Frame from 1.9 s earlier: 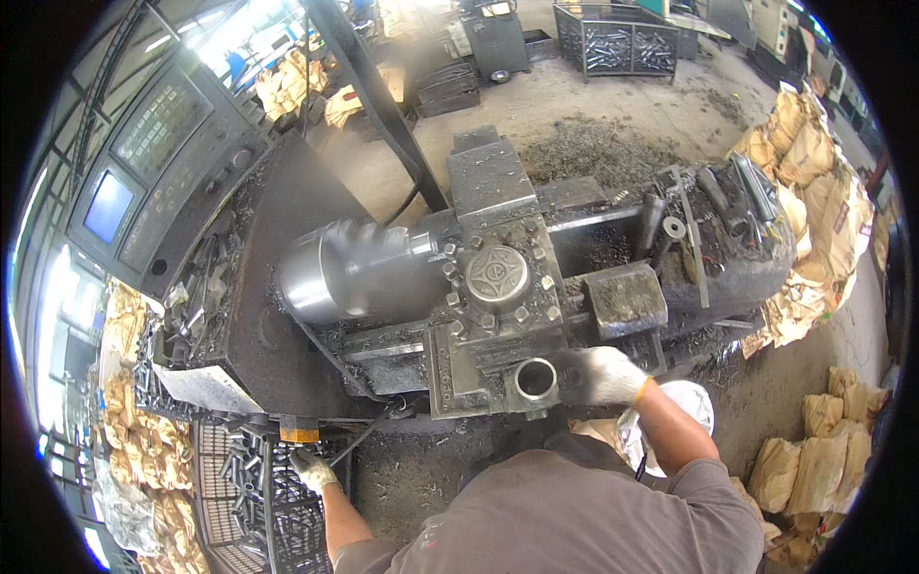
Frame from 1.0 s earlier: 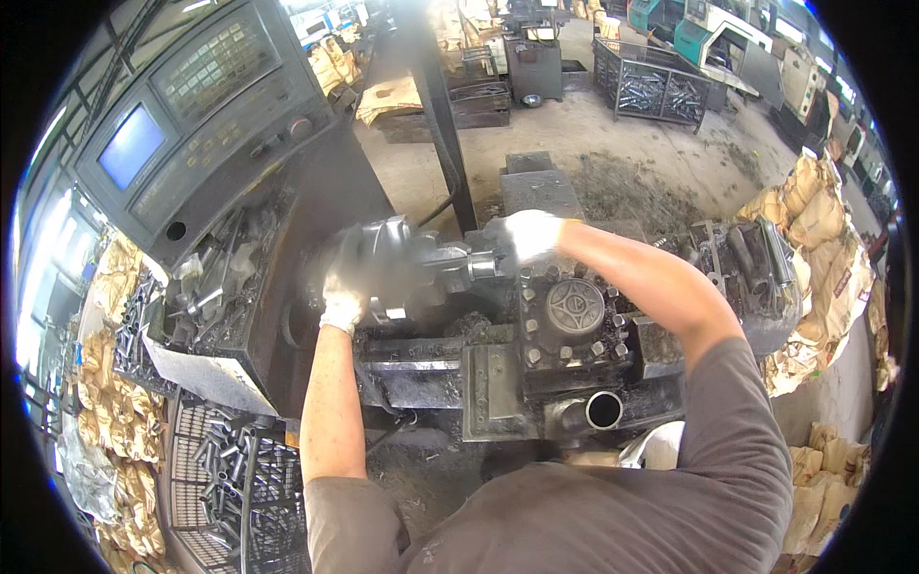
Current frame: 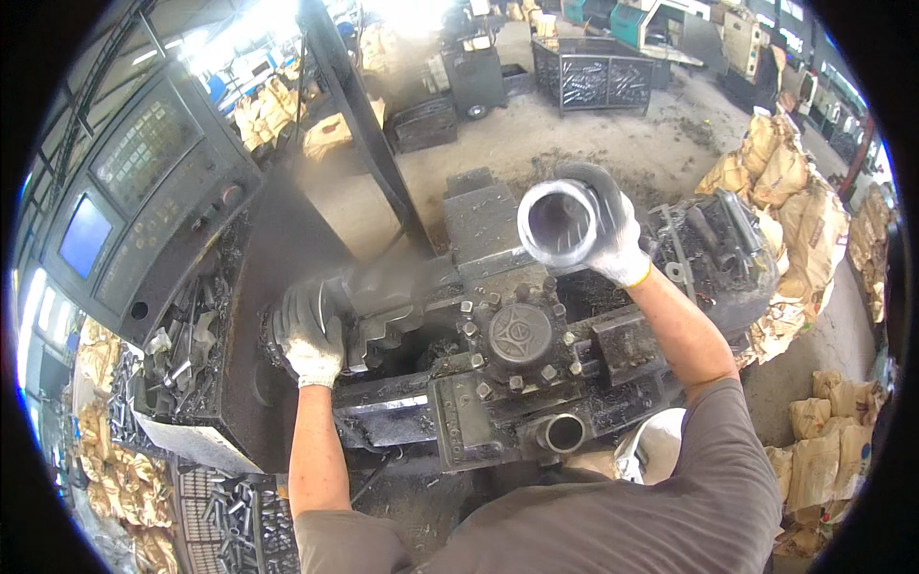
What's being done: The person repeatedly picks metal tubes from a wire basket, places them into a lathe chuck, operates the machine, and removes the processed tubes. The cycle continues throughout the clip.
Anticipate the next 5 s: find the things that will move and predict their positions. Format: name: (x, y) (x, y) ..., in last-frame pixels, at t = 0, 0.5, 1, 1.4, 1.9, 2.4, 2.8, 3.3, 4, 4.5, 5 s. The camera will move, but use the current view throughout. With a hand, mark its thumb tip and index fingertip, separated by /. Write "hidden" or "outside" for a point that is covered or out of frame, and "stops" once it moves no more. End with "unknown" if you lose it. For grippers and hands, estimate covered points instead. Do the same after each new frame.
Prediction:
flared steel tube: (559, 224) (433, 460) (544, 456) (658, 464) hidden hidden hidden hidden hidden hidden hidden
flared steel tube: (554, 435) (554, 435) (554, 435) (554, 435) (435, 479) (405, 427) (456, 269) (434, 297) (424, 301) (424, 301) hidden
split metal sleeve half: hidden (426, 447) (447, 454) (433, 463) (431, 479) (402, 419) (451, 279) hidden hidden hidden hidden
split metal sleeve half: hidden (444, 444) (477, 432) (477, 432) (475, 433) (416, 405) (450, 267) hidden hidden hidden hidden
left hand: (332, 318)/(311, 284) (434, 437)/(442, 405) (421, 428)/(447, 421) (398, 428)/(442, 427) (416, 441)/(446, 441) (365, 413)/(393, 380) (374, 460)/(381, 449) (300, 510)/(318, 505) (304, 500)/(293, 507) (232, 243)/(196, 215) (397, 521)/(391, 519)
right hand: (545, 231)/(569, 171) (426, 492)/(433, 466) (567, 498)/(575, 471) (661, 454)/(672, 436) (474, 459)/(477, 423) (397, 444)/(415, 399) (477, 261)/(469, 247) (445, 314)/(444, 294) (444, 331)/(432, 317) (513, 481)/(500, 459) (446, 514)/(432, 502)

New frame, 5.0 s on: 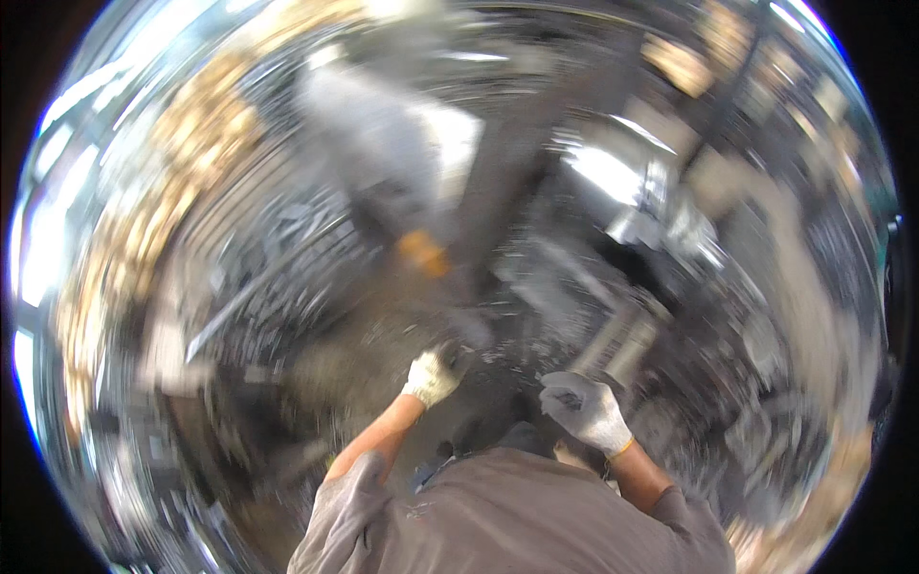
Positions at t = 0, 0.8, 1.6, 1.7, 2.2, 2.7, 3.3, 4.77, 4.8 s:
flared steel tube: hidden hidden hidden hidden hidden (218, 293) (197, 297) outside outside
flared steel tube: hidden hidden hidden hidden hidden hidden (269, 282) (183, 569) (187, 571)
left hand: (462, 359)/(457, 352) outside (244, 399)/(246, 402) (228, 362)/(225, 361) (217, 320)/(219, 314) (225, 306)/(223, 316) (226, 308)/(220, 314) outside outside
right hand: (549, 401)/(548, 380) (296, 514)/(290, 505) (233, 313)/(234, 313) (237, 284)/(241, 282) (290, 319)/(295, 314) (238, 309)/(245, 315) (262, 283)/(269, 278) (189, 573)/(179, 568) outside/(183, 571)

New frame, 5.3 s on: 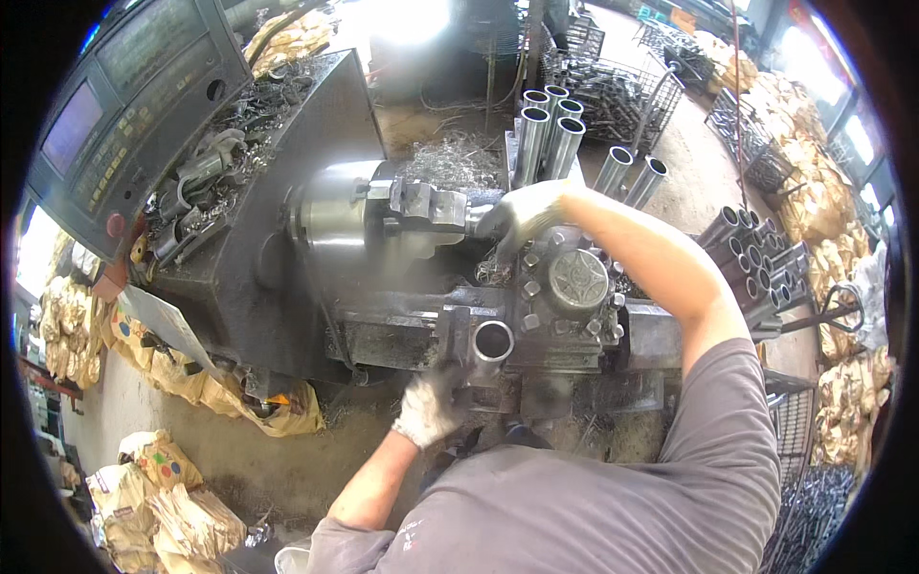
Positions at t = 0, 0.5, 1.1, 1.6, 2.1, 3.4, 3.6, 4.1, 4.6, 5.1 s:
flared steel tube: (490, 349) (490, 349) (490, 349) (490, 349) (490, 349) (384, 372) (404, 368) (466, 247) (486, 223) (482, 214)
flared steel tube: (475, 217) (475, 217) (480, 221) (500, 194) (447, 396) (570, 393) stops
split metal sleeve half: hidden hidden hidden (529, 207) (453, 409) (375, 377) (394, 371) (410, 267) hidden hidden
split metal sleeve half: hidden hidden hidden (533, 193) (465, 404) (460, 378) (447, 363) (415, 235) hidden hidden
left hand: (466, 395)/(465, 376) (372, 228)/(346, 185) (382, 223)/(360, 182) (399, 242)/(364, 192) (452, 381)/(447, 362) (337, 333)/(387, 333) (357, 334)/(402, 324) (431, 294)/(444, 283) (306, 404)/(317, 398) (263, 401)/(273, 412)
right hand: (505, 265)/(486, 240) (546, 84)/(558, 44) (499, 245)/(499, 238) (542, 240)/(557, 195) (447, 435)/(454, 407) (459, 393)/(465, 377) (450, 372)/(468, 359) (494, 281)/(479, 204) (501, 255)/(502, 231) (486, 241)/(486, 227)

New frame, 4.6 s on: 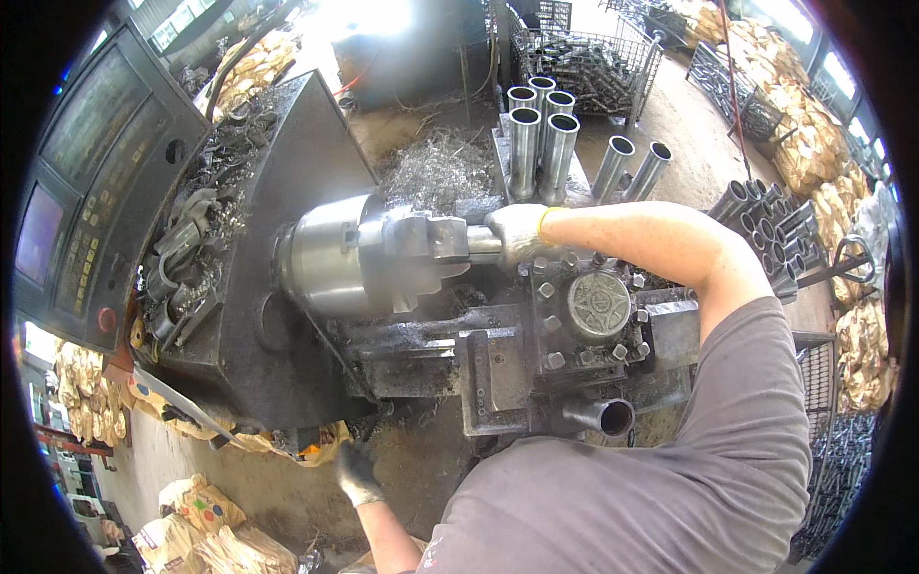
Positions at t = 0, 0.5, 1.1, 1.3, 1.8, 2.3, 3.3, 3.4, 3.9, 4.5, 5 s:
flared steel tube: (599, 416) (599, 416) (599, 416) (599, 416) (599, 416) (499, 518) outside outside outside stops
left hand: (336, 446)/(345, 437) (294, 451)/(305, 461) (161, 310)/(128, 287) (152, 267)/(123, 242) (446, 488)/(441, 480) outside/(466, 573) outside outside outside unknown
right hand: (506, 272)/(503, 244) (488, 263)/(485, 244) (701, 337)/(701, 315) (690, 380)/(695, 359) (634, 409)/(640, 373) (501, 498)/(497, 484) outside outside unknown

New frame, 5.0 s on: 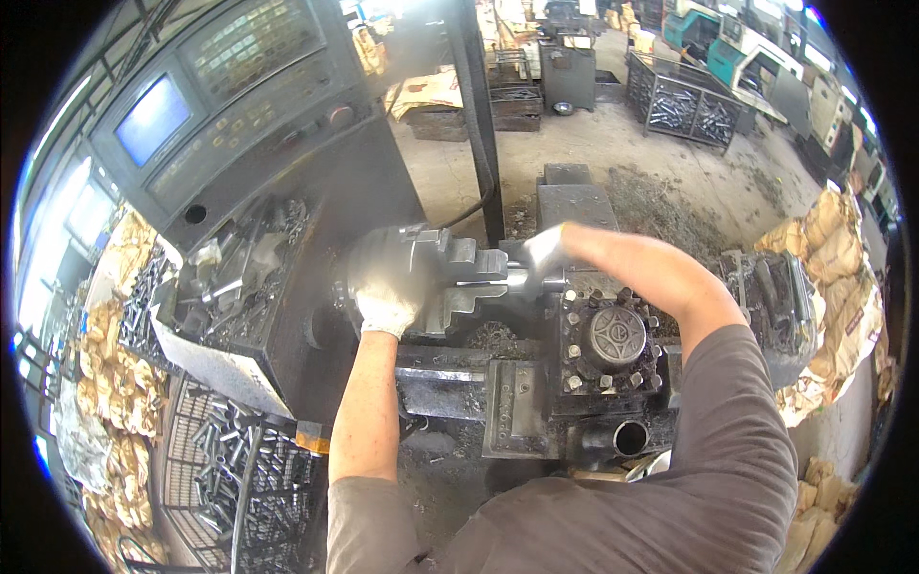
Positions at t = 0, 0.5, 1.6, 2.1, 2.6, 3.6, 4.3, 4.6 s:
flared steel tube: (517, 276) (645, 192) (646, 512) hidden hidden hidden hidden hidden
flared steel tube: (615, 441) (615, 441) (615, 441) (614, 434) (449, 444) (544, 273) (525, 277) (508, 266)
split metal sleeve half: hidden (646, 208) (477, 441) (480, 459) (440, 439) (542, 280) hidden hidden
split metal sleeve half: hidden (640, 194) (526, 432) (526, 432) (526, 413) (542, 268) hidden hidden
left hand: (422, 268)/(401, 231) (418, 272)/(393, 236) (461, 407)/(492, 414) (466, 419)/(502, 429) (434, 401)/(455, 403) (403, 428)/(407, 430) (316, 455)/(333, 460) (314, 450)/(324, 453)
right hand: (533, 294)/(535, 286) (634, 230)/(652, 201) (642, 542)/(645, 533) (590, 441)/(615, 419) (520, 423)/(531, 413) (569, 283)/(561, 266) (557, 298)/(557, 283) (523, 294)/(526, 279)

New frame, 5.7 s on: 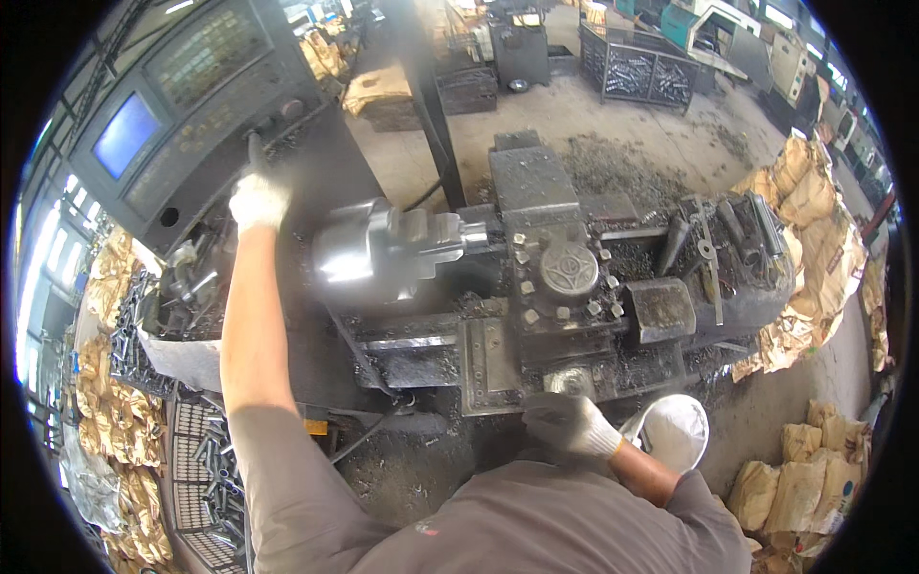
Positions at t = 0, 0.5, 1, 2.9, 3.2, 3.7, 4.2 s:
left hand: (281, 167)/(252, 135) (446, 541)/(442, 541) outside outside outside unknown
right hand: (532, 425)/(527, 405) (456, 489)/(444, 478) outside unknown

